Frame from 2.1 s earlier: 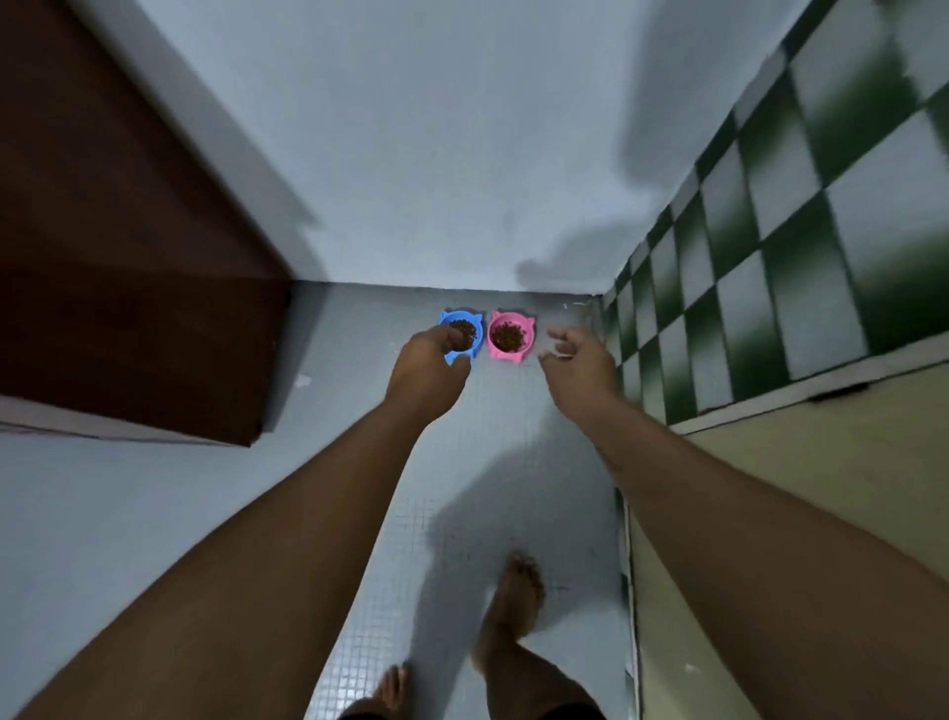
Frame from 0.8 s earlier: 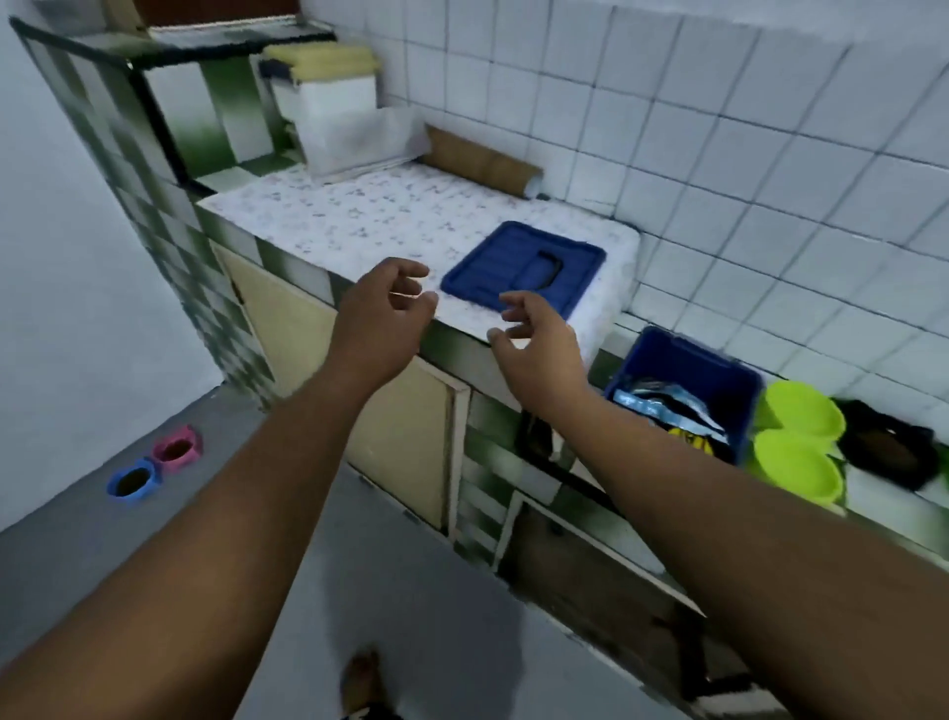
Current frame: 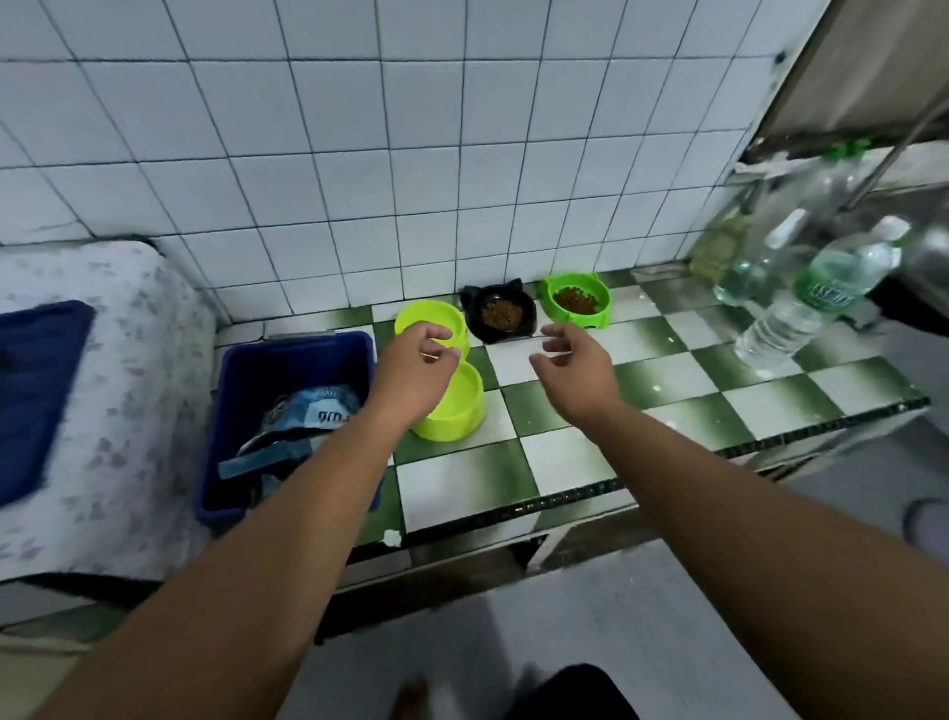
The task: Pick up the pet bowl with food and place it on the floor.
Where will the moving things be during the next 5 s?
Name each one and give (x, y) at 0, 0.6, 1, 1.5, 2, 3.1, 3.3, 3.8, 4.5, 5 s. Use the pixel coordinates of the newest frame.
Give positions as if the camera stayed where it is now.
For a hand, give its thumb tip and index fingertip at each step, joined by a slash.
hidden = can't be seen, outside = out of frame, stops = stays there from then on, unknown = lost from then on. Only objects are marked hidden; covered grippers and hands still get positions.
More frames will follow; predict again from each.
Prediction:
black cat-ear pet bowl with kibble: (500, 312) (500, 312) (504, 312) (511, 322) (525, 339) (529, 318) (513, 307) (362, 433) outside outside
green cat-ear pet bowl with kibble: (575, 300) (575, 300) (580, 300) (584, 304) (597, 308) (615, 307) (611, 292) (492, 344) outside outside
left hand: (457, 348)/(453, 338) (509, 310)/(486, 303) (501, 315)/(477, 317) (495, 325)/(474, 321) (503, 330)/(486, 327) (506, 317)/(493, 308) (485, 311)/(474, 298) (297, 471)/(285, 451) outside unknown
right hand: (535, 353)/(541, 332) (615, 290)/(621, 292) (609, 295)/(620, 294) (612, 301)/(618, 300) (625, 303)/(624, 293) (647, 302)/(639, 287) (647, 289)/(640, 268) (542, 334)/(524, 308) outside outside

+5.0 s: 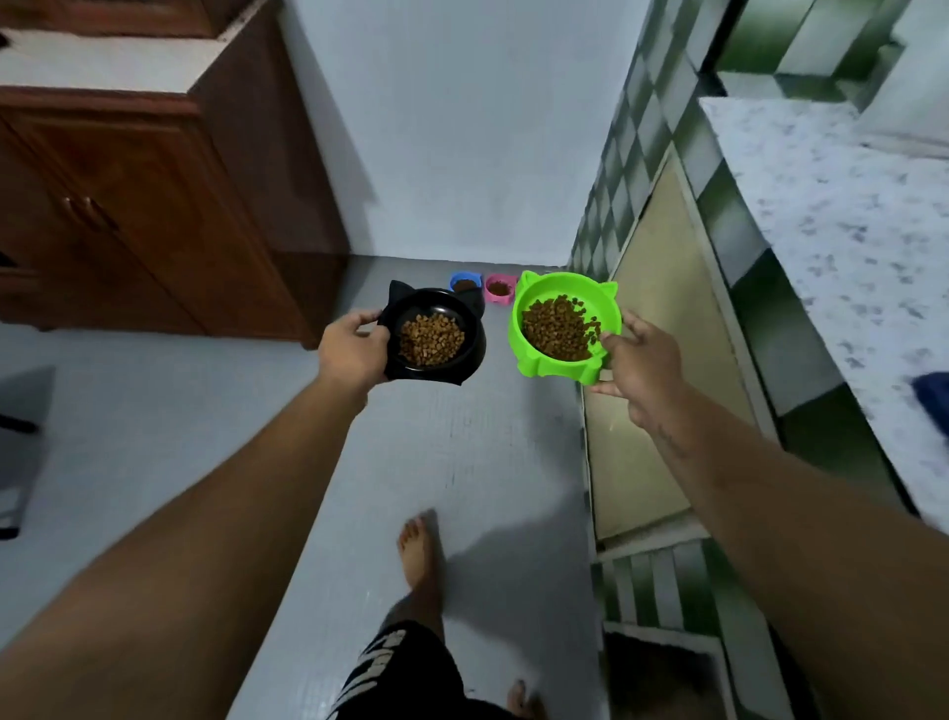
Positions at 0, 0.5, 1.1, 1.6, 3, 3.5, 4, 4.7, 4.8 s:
black cat-ear pet bowl with kibble: (432, 336) (425, 258) (451, 303) (457, 323) stops
green cat-ear pet bowl with kibble: (564, 325) (508, 249) (498, 300) (499, 320) stops
left hand: (382, 331)/(388, 318) (394, 250)/(395, 244) (434, 300)/(433, 297) (442, 320)/(441, 317) (457, 301)/(454, 301) (455, 279)/(450, 274) (492, 275)/(488, 264) outside outside
right hand: (600, 338)/(606, 305) (528, 254)/(535, 239) (511, 303)/(515, 294) (509, 321)/(514, 314) (490, 300)/(497, 297) (505, 278)/(519, 276) (550, 284)/(566, 275) outside outside

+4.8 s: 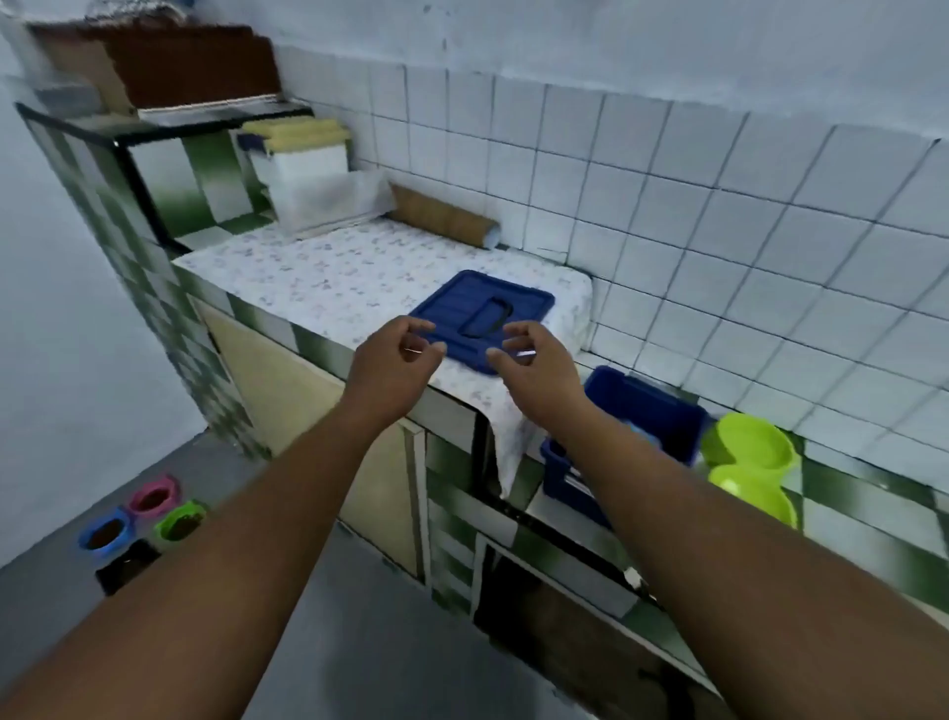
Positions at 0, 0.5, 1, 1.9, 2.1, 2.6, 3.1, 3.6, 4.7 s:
lime double pet bowl: (749, 472) (749, 472) (749, 472) (754, 485) (747, 483) (752, 489) (779, 511) (800, 515) (832, 450)
left hand: (441, 341)/(433, 331) (568, 398)/(567, 388) (725, 476)/(722, 464) (739, 538)/(702, 534) (737, 538)/(708, 536) (733, 526)/(722, 522) (726, 521)/(722, 530) (719, 494)/(717, 508) (722, 398)/(720, 399)
right hand: (489, 346)/(504, 330) (642, 405)/(658, 396) (769, 450)/(786, 444) (773, 424)/(776, 412) (769, 424)/(776, 418) (790, 439)/(781, 433) (844, 480)/(826, 469) (899, 503)/(882, 495) outside

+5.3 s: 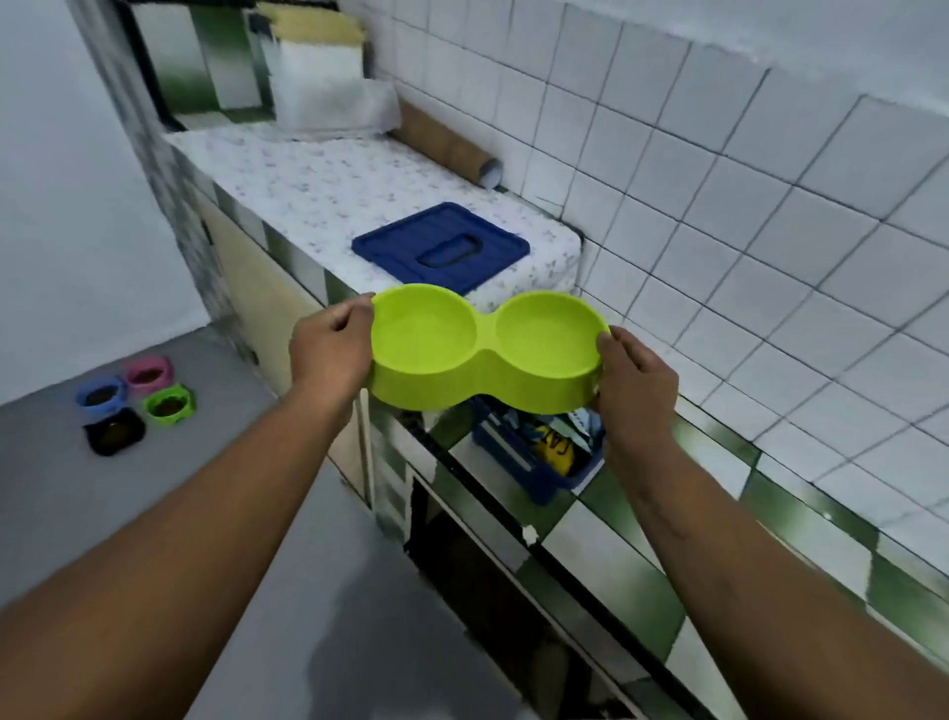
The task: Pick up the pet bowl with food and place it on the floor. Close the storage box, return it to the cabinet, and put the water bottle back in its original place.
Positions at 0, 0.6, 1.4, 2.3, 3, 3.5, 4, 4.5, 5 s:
lime double pet bowl: (486, 343) (52, 298) outside outside (26, 446) stops
left hand: (366, 302)/(377, 296) outside outside outside (19, 473)/(18, 477) (16, 465)/(14, 480) outside outside outside
right hand: (601, 338)/(595, 329) (183, 273)/(191, 263) outside outside (38, 415)/(24, 418) (27, 417)/(19, 409) (2, 385)/outside outside outside

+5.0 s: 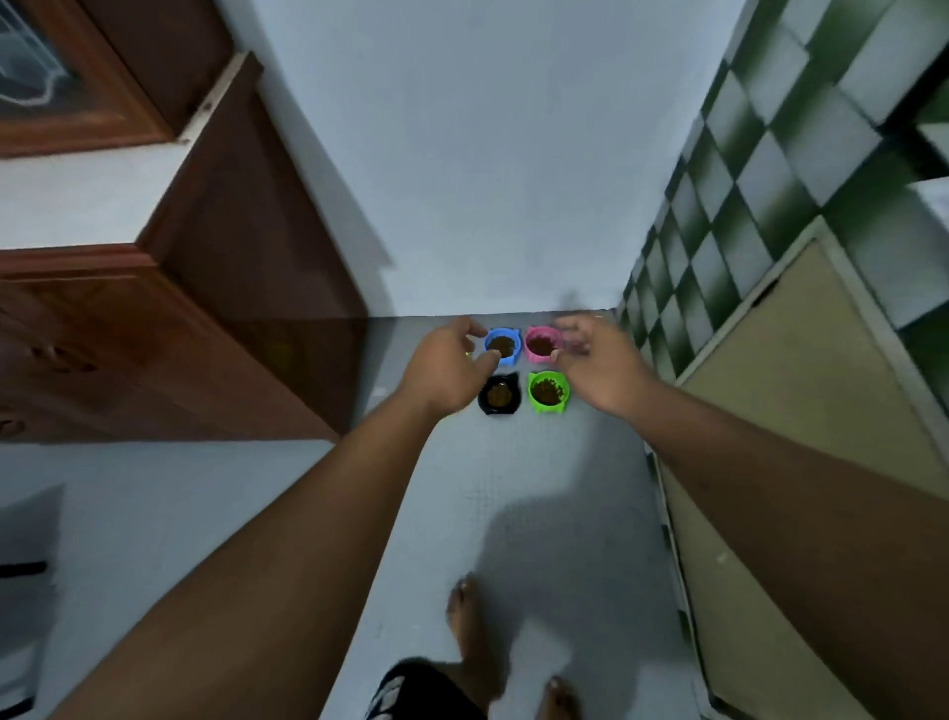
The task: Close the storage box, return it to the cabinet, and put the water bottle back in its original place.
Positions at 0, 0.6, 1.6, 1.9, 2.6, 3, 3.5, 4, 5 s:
left hand: (495, 353)/(483, 336) (738, 633)/(735, 585) unknown
right hand: (553, 356)/(552, 331) outside unknown

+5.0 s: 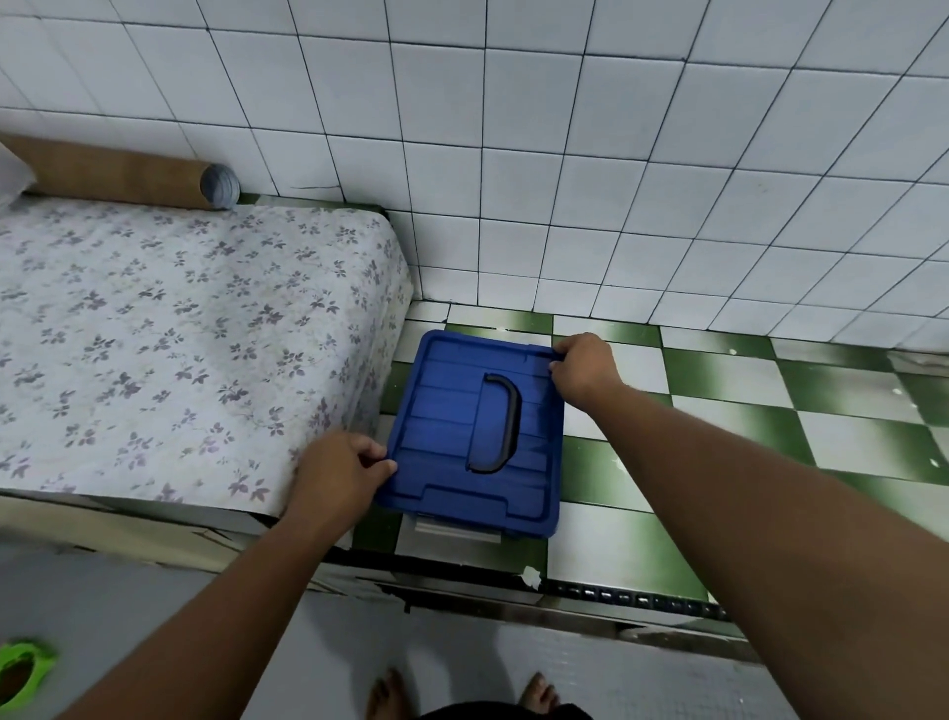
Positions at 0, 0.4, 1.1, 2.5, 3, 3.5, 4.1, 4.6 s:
left hand: (391, 456)/(384, 447) (395, 455)/(389, 455) (378, 459)/(385, 481) (448, 500)/(446, 511) (449, 488)/(446, 506) (443, 502)/(439, 511) (447, 493)/(445, 496) (448, 488)/(444, 491)
right hand: (563, 362)/(558, 364) (564, 355)/(562, 359) (557, 351)/(554, 355) (538, 354)/(532, 347) (480, 325)/(506, 347) (477, 330)/(509, 354) (511, 360)/(505, 356) (507, 354)/(504, 351)

